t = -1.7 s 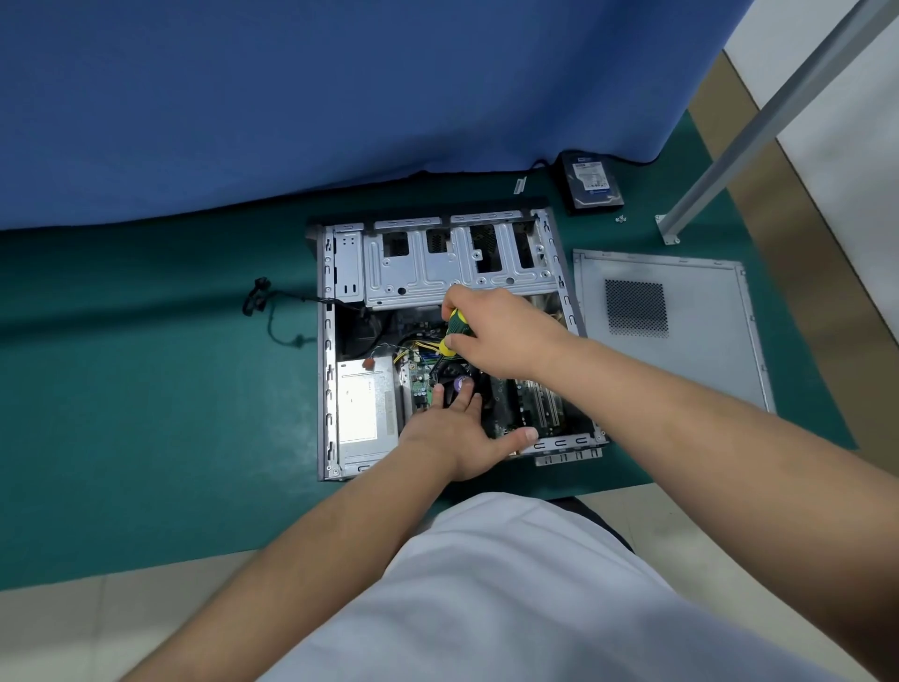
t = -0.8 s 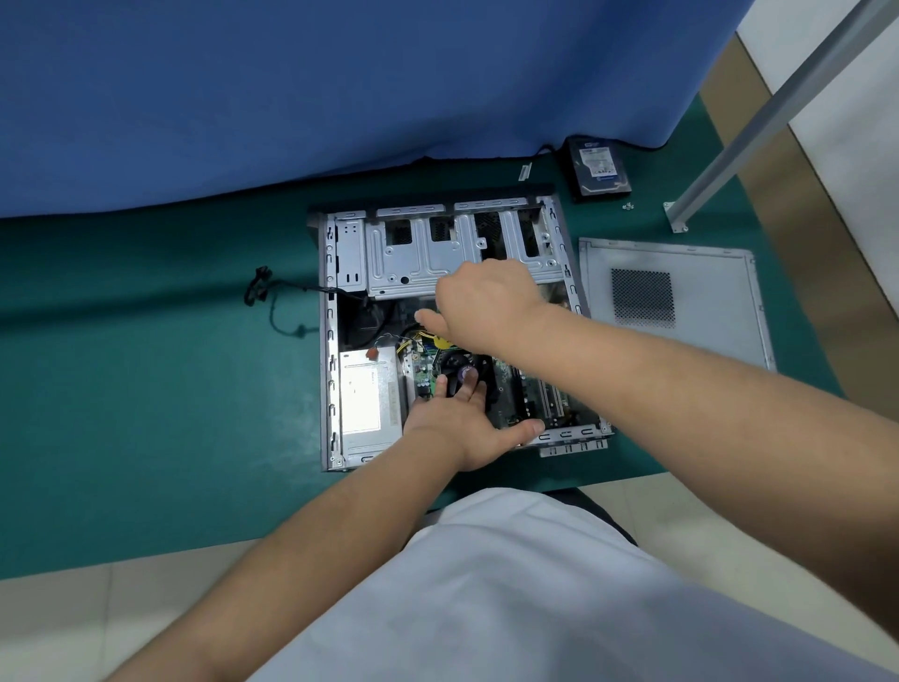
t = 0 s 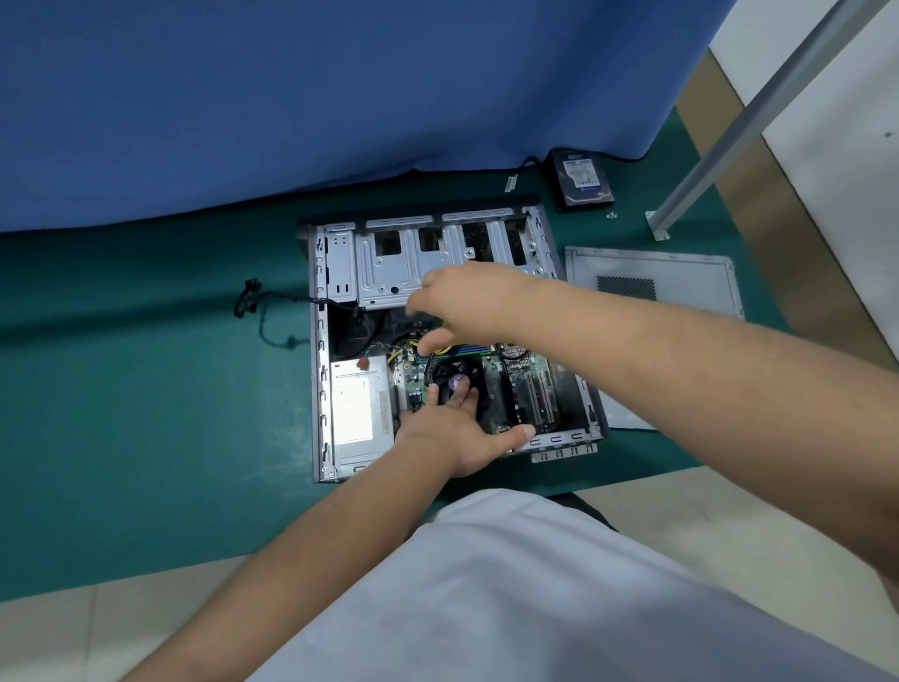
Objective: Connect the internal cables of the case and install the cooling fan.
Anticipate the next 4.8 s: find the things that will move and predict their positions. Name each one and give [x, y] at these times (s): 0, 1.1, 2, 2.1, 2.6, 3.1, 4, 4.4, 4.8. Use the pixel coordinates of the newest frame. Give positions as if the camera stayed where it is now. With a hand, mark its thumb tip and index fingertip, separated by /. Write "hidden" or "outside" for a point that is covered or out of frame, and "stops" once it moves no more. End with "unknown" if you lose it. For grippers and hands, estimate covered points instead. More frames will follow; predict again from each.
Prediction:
right hand: [425, 341]/[427, 321] [404, 316]/[463, 323] [418, 343]/[431, 324] [441, 341]/[416, 329] [402, 339]/[437, 326] [399, 318]/[461, 330] [428, 337]/[415, 320] [389, 334]/[445, 330] [416, 322]/[434, 315]

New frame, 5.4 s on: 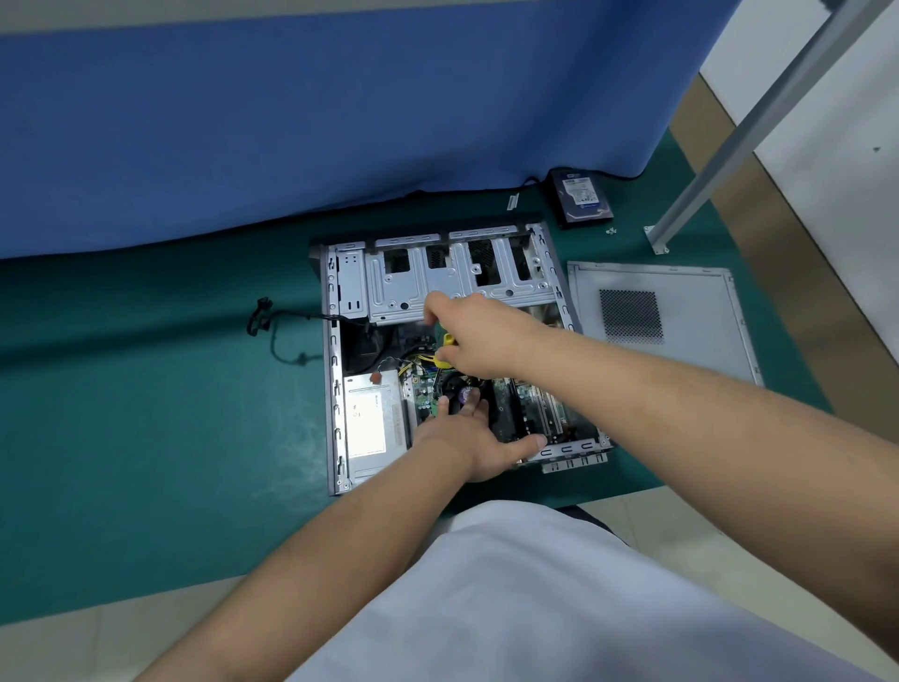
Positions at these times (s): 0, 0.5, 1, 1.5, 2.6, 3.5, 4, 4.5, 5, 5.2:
yellow and green screwdriver: [445, 352] [476, 348] [471, 370] [471, 369] [438, 392] [442, 395] [434, 387] [430, 380] [432, 389] [433, 397]
left hand: [542, 437]/[482, 401] [427, 410]/[428, 405] [404, 409]/[397, 377] [403, 410]/[396, 377] [388, 410]/[383, 374] [392, 434]/[390, 391] stops
right hand: [439, 348]/[435, 319] [466, 349]/[473, 330] [463, 373]/[468, 354] [465, 370]/[470, 350] [450, 377]/[427, 375] [451, 388]/[443, 377] [443, 381]/[412, 374] [425, 385]/[407, 360] [413, 400]/[442, 358] [435, 397]/[414, 375]

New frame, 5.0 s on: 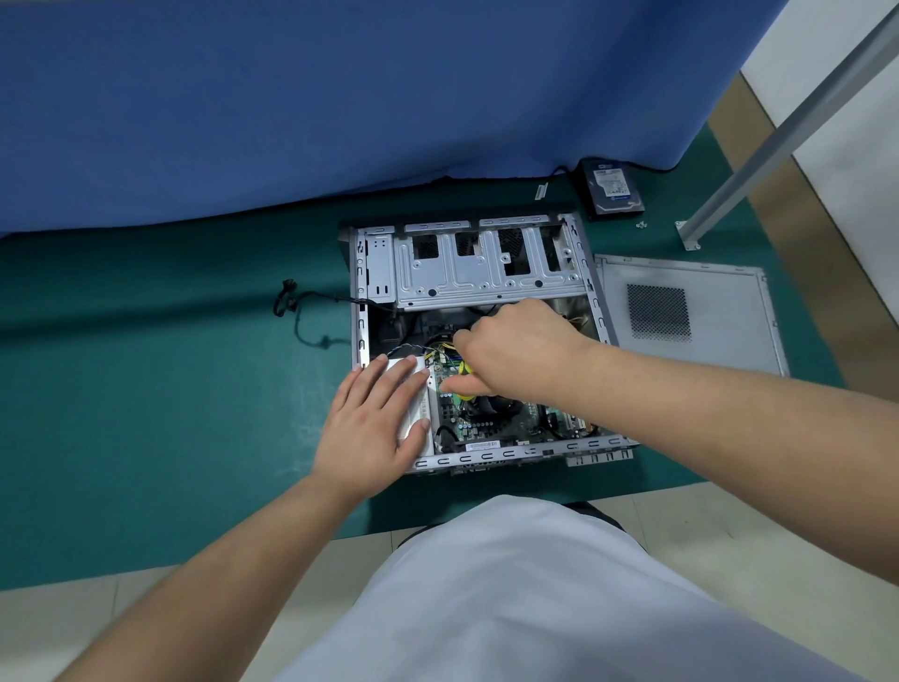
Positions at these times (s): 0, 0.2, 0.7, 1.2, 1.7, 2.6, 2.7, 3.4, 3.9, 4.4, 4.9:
yellow and green screwdriver: [464, 377] [463, 384] [465, 378] hidden hidden [462, 378] [463, 380] [461, 388] [504, 359] [544, 333] [610, 336]
left hand: [418, 416]/[417, 370] [418, 416]/[417, 371] [418, 415]/[418, 371] [419, 417]/[418, 371] [419, 416]/[418, 372] [418, 415]/[418, 371] [418, 415]/[419, 371] [418, 416]/[418, 371] [420, 417]/[419, 373] [488, 357]/[496, 355] [608, 263]/[613, 270]
right hand: [444, 386]/[473, 346] [466, 385]/[445, 362] [464, 380]/[444, 357] [456, 382]/[462, 353] [440, 386]/[460, 351] [466, 374]/[445, 355] [474, 373]/[448, 364] [457, 379]/[436, 363] [437, 381]/[465, 355] [556, 327]/[569, 325] [601, 321]/[602, 333]

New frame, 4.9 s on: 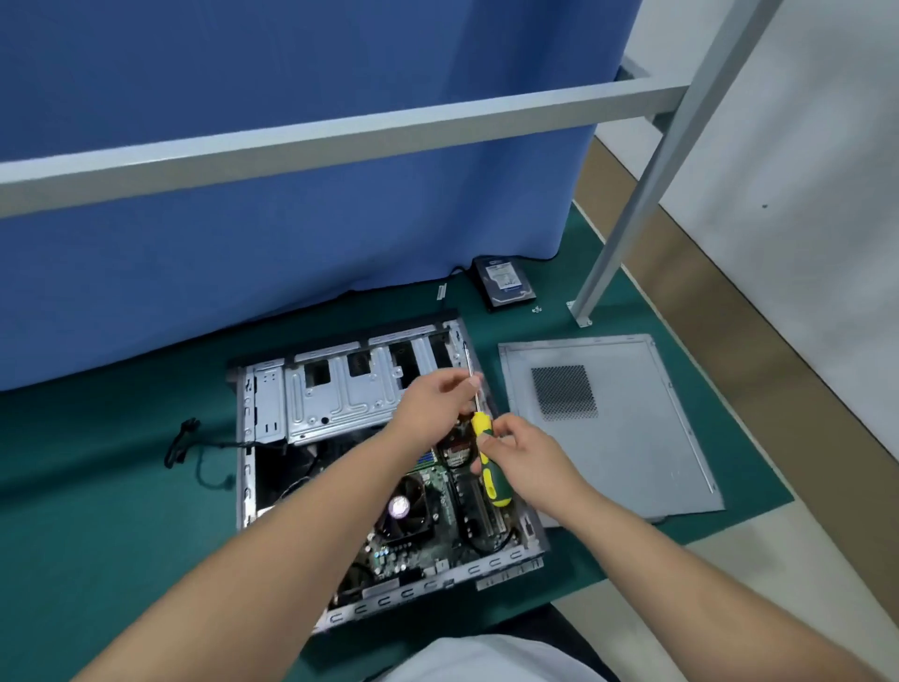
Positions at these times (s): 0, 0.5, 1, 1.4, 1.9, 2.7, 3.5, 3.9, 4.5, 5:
yellow and green screwdriver: [487, 447] [517, 431] [506, 442] [511, 436] hidden hidden hidden hidden hidden hidden
left hand: [475, 376]/[483, 380] [409, 396]/[405, 363] [406, 396]/[406, 366] [325, 475]/[334, 443] [319, 481]/[307, 492] [339, 490]/[329, 462] [338, 484]/[334, 469] [331, 485]/[330, 476] [347, 473]/[345, 465] [338, 488]/[334, 472]
right hand: [478, 432]/[484, 443] [518, 427]/[521, 435] [531, 438]/[517, 439] [522, 413]/[513, 411] [406, 458]/[402, 459] [361, 476]/[361, 479] [367, 477]/[364, 480] [359, 474]/[359, 478] [351, 475]/[350, 475] [337, 482]/[339, 481]

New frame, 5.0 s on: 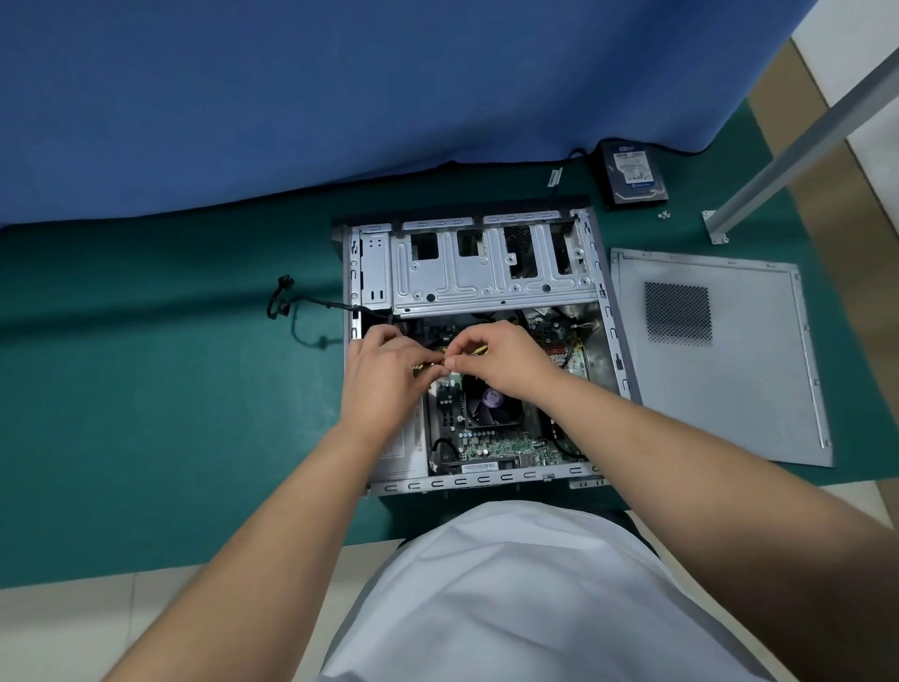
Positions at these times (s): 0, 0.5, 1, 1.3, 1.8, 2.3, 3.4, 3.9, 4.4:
left hand: [445, 368]/[440, 352] [444, 366]/[437, 351] [398, 337]/[390, 298] [397, 340]/[391, 298] [397, 340]/[389, 298] [398, 340]/[388, 298] [397, 341]/[389, 298] [427, 358]/[428, 325] [460, 365]/[465, 355]
right hand: [444, 362]/[448, 362] [449, 363]/[448, 360] [442, 362]/[441, 361] [444, 368]/[442, 368] [438, 371]/[438, 369] [445, 371]/[440, 369] [437, 372]/[434, 365] [512, 385]/[510, 366] [515, 361]/[505, 333]

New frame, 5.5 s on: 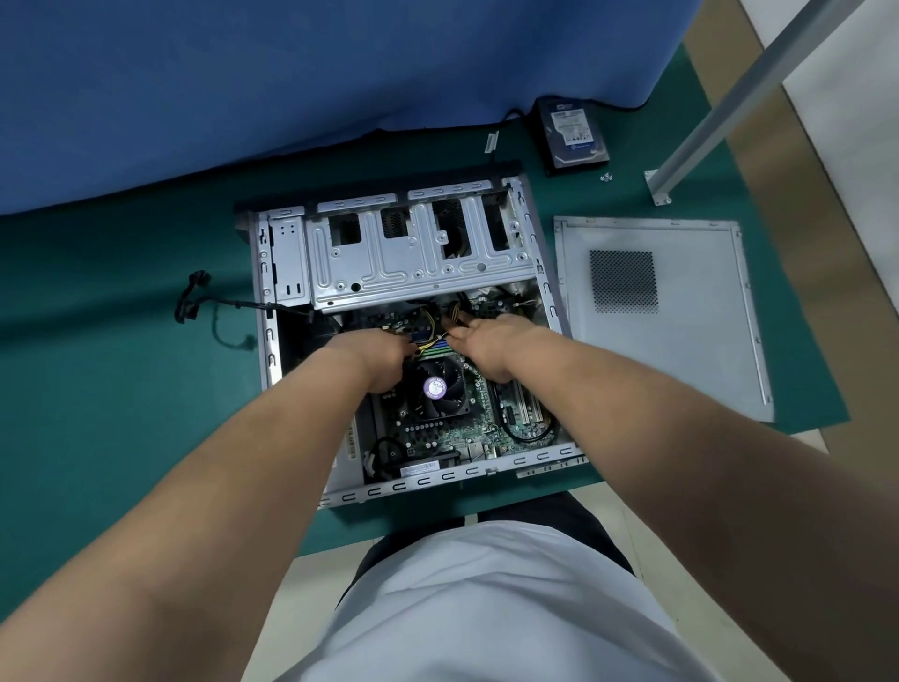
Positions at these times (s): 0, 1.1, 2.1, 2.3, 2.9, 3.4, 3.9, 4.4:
left hand: [384, 359]/[418, 344] [365, 378]/[367, 368] [386, 397]/[387, 396] [393, 449]/[382, 460] [398, 485]/[388, 476] [408, 477]/[408, 467] [439, 437]/[432, 433] [464, 202]/[472, 175]
right hand: [508, 351]/[446, 333] [518, 411]/[515, 405] [499, 362]/[501, 351] [521, 365]/[523, 358] [529, 362]/[528, 370] [539, 362]/[525, 333] [531, 360]/[526, 305] [582, 222]/[590, 207]

